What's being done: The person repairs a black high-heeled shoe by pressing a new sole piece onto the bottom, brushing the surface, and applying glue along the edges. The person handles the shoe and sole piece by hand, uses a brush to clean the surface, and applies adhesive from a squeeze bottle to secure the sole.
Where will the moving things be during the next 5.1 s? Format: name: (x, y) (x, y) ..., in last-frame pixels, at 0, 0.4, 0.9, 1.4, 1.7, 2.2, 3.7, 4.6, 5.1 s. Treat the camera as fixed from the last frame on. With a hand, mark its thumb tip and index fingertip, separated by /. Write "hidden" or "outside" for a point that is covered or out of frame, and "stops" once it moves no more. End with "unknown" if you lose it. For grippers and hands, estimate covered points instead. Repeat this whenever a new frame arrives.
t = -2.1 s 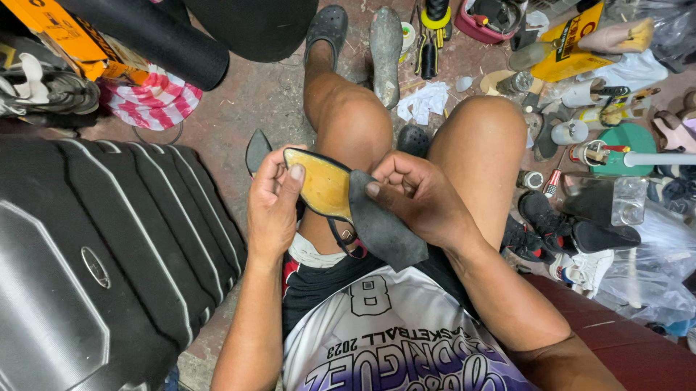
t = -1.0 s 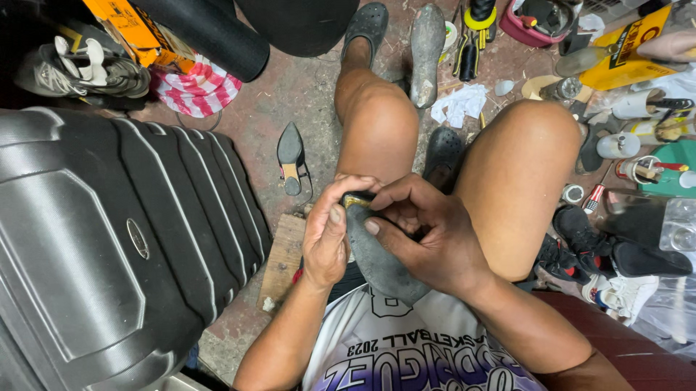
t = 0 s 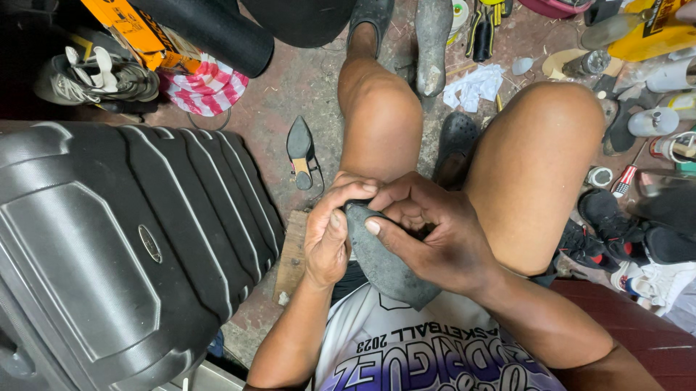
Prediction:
black slingback heeled shoe: (362, 203) (361, 207) (358, 207) (350, 211) (356, 213) (350, 210) (357, 210) (362, 208) (361, 206)
dark gray rubber sole piece: (387, 263) (385, 264) (363, 259) (358, 258) (360, 259) (357, 253) (356, 248) (362, 242) (360, 240)
left hand: (336, 215)/(372, 192) (333, 224)/(368, 195) (319, 212)/(352, 192) (311, 213)/(348, 199) (332, 220)/(346, 202) (330, 219)/(344, 200) (336, 212)/(344, 199) (353, 217)/(343, 204) (343, 216)/(333, 202)
right hand: (374, 227)/(379, 209) (370, 231)/(374, 214) (372, 239)/(374, 222) (367, 234)/(361, 216) (367, 233)/(368, 214) (368, 225)/(366, 211) (369, 240)/(371, 215) (376, 226)/(374, 211) (386, 236)/(375, 206)

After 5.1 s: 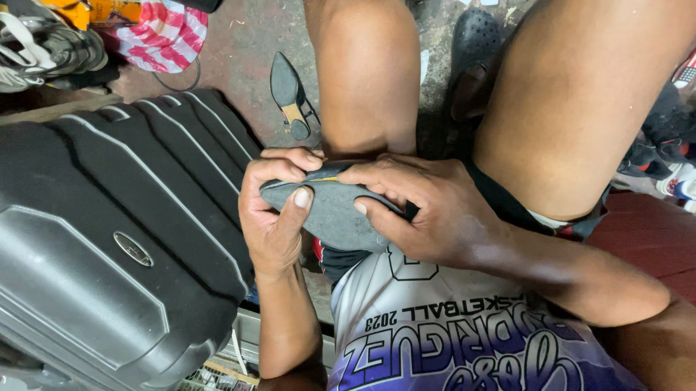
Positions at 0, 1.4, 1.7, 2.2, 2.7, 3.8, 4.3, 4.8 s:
black slingback heeled shoe: (331, 175) (334, 173) (344, 171) (344, 174) (343, 178) (357, 166) (366, 154) (426, 38)
dark gray rubber sole piece: (335, 215) (334, 204) (341, 204) (341, 210) (341, 214) (348, 214) (360, 212) (457, 121)
left hand: (310, 190)/(298, 175) (313, 188)/(299, 178) (322, 192)/(306, 172) (329, 195)/(305, 179) (330, 201)/(304, 190) (285, 203)/(302, 177) (337, 180)/(350, 162) (395, 102)/(407, 56)
right hand: (364, 207)/(346, 172) (363, 186)/(347, 163) (361, 185)/(361, 164) (360, 188)/(363, 176) (359, 189)/(359, 177) (373, 178)/(376, 148) (383, 178)/(386, 148) (443, 95)/(448, 2)

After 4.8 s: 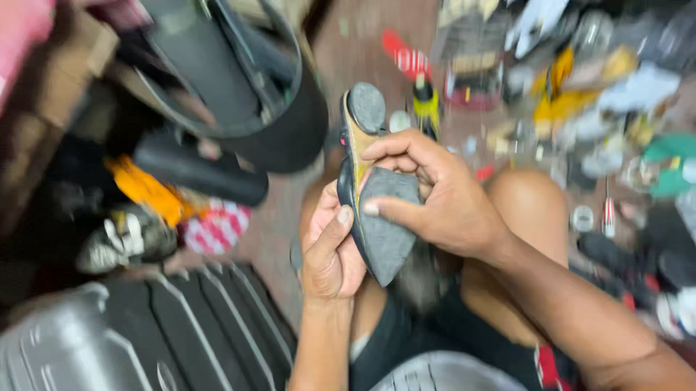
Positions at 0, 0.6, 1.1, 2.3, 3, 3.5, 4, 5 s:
black slingback heeled shoe: (359, 174) (380, 86) (377, 75) (354, 86) (350, 78) (345, 88) stops
dark gray rubber sole piece: (386, 223) (406, 142) (406, 135) (384, 146) (378, 146) (376, 151) stops
left hand: (344, 212)/(351, 181) (360, 126)/(365, 93) (363, 125)/(358, 91) (317, 114)/(337, 107) (323, 121)/(337, 110) (314, 123)/(329, 115) (318, 126)/(332, 125) (330, 140)/(336, 114)
right hand: (373, 208)/(367, 158) (386, 125)/(384, 67) (385, 121)/(399, 60) (369, 128)/(382, 107) (374, 131)/(380, 119) (368, 134)/(371, 119) stops

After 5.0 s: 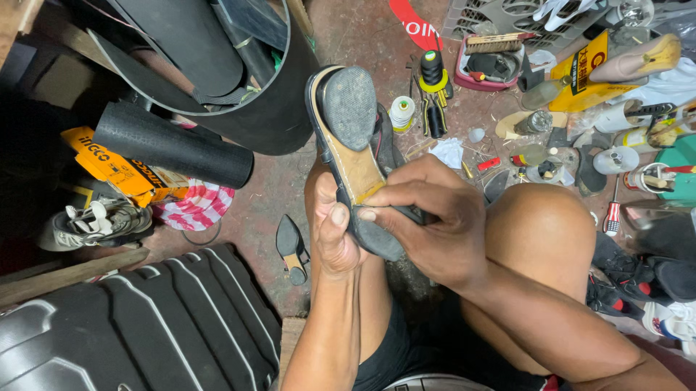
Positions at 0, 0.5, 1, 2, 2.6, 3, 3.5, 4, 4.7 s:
black slingback heeled shoe: (357, 168) (359, 170) (359, 168) (352, 180) (348, 175) (348, 176) (345, 179) (324, 180) (300, 184)
dark gray rubber sole piece: (382, 230) (379, 232) (383, 229) (368, 232) (366, 231) (365, 231) (366, 230) (349, 230) (326, 235)
left hand: (340, 212)/(345, 185) (342, 212)/(347, 200) (344, 210)/(349, 196) (329, 221)/(346, 166) (343, 218)/(342, 165) (346, 220)/(342, 160) (349, 224)/(337, 167) (318, 218)/(331, 171) (282, 223)/(315, 186)
right hand: (371, 212)/(374, 199) (370, 212)/(374, 201) (365, 209)/(375, 196) (375, 223)/(385, 198) (375, 208)/(388, 200) (374, 207)/(388, 201) (374, 203)/(389, 200) (386, 197)/(396, 197) (364, 270)/(370, 212)

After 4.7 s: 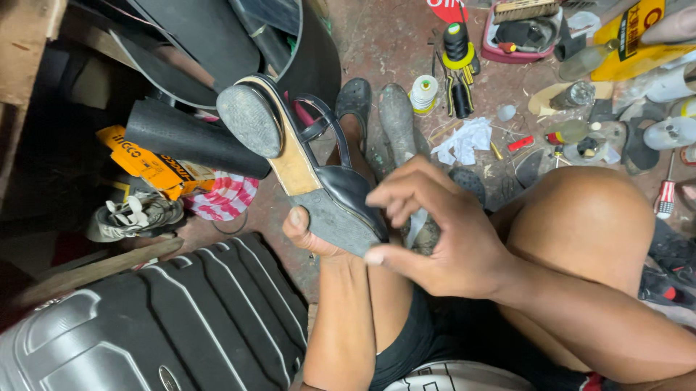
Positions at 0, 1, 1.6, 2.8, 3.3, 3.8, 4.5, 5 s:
black slingback heeled shoe: (310, 174) (370, 188) (378, 187) (385, 182) (370, 178) (366, 177) (359, 176) (364, 173)
dark gray rubber sole piece: (337, 224) (399, 147) (408, 134) (387, 126) (366, 121) (360, 121) (348, 127) (361, 121)
left hand: (294, 213)/(325, 176) (393, 207)/(378, 154) (423, 200)/(398, 145) (352, 188)/(364, 163) (356, 188)/(357, 169) (355, 191)/(353, 170) (350, 179)/(349, 167) (355, 180)/(357, 171)
right hand: (372, 258)/(375, 200) (418, 147)/(388, 110) (413, 181)/(381, 108) (405, 181)/(429, 76) (380, 191)/(394, 172) (380, 190)/(389, 175) (387, 176)/(379, 167) (380, 178)/(388, 167)

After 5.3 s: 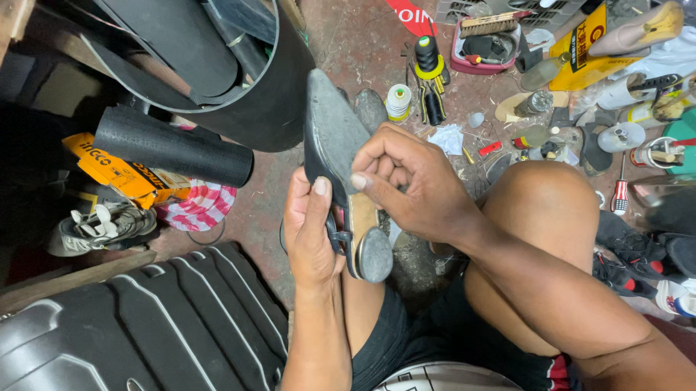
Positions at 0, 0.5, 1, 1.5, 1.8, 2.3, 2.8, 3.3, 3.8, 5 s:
black slingback heeled shoe: (346, 187) (342, 182) (338, 178) (343, 178) (348, 182) (357, 184) (358, 180) (362, 177) (368, 194) (344, 212)
dark gray rubber sole piece: (339, 130) (339, 131) (342, 133) (349, 130) (349, 130) hidden hidden hidden (368, 167) (323, 202)
left hand: (319, 180)/(327, 169) (329, 187)/(331, 171) (336, 180)/(341, 172) (351, 186)/(353, 177) (355, 192)/(359, 177) (381, 194)/(373, 174) (388, 193)/(377, 178) (392, 200)/(381, 183) (323, 179)/(346, 165) (253, 187)/(298, 168)
right hand: (354, 180)/(359, 172) (351, 183)/(366, 171) (353, 181)/(366, 176) (363, 169)/(369, 175) (365, 161)/(374, 175) (371, 147)/(375, 173) (380, 143)/(384, 177) (384, 124)/(386, 168) (375, 155)/(367, 137) (334, 232)/(322, 177)

